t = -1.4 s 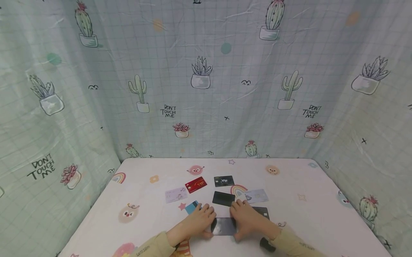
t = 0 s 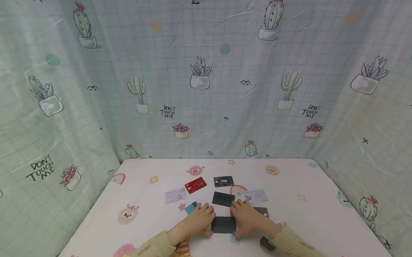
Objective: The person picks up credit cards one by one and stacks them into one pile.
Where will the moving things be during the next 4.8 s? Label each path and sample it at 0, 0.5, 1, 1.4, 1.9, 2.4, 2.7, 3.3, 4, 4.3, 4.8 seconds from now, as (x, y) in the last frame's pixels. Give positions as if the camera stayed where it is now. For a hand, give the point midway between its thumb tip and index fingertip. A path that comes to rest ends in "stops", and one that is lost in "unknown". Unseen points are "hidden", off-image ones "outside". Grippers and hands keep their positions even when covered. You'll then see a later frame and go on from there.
left hand: (213, 226) (213, 226) (213, 226) (213, 225) (213, 224) (213, 217) (213, 214) (216, 210) (218, 203) stops
right hand: (232, 227) (232, 227) (230, 225) (230, 223) (231, 219) (232, 213) (232, 211) (231, 208) (229, 204) stops

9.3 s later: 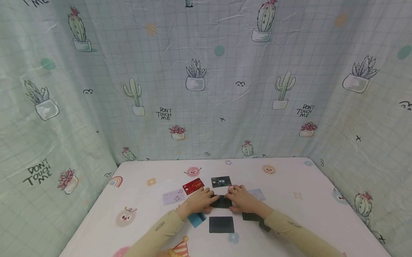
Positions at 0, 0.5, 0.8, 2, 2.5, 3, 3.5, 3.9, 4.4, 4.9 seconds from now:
plain black card: (221, 202) (221, 202) (221, 203) (221, 207) (221, 209) (221, 211) (221, 214) (221, 217) (221, 219) (221, 222)
left hand: (215, 204) (215, 205) (215, 206) (215, 211) (215, 213) (215, 215) (215, 219) (215, 221) (215, 223) (214, 225)
right hand: (226, 204) (226, 205) (226, 205) (226, 209) (226, 212) (226, 213) (226, 216) (226, 218) (226, 221) (226, 223)

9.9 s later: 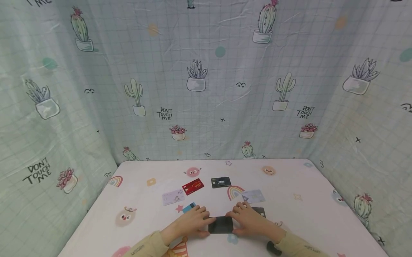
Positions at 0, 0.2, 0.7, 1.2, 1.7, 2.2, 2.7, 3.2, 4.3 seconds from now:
left hand: (212, 229) (212, 228) (211, 225) (210, 222) (210, 218) (209, 213) (208, 208) (208, 202) (209, 194)
right hand: (228, 225) (227, 225) (229, 222) (231, 217) (235, 211) (236, 205) (238, 202) (238, 197) (235, 191)

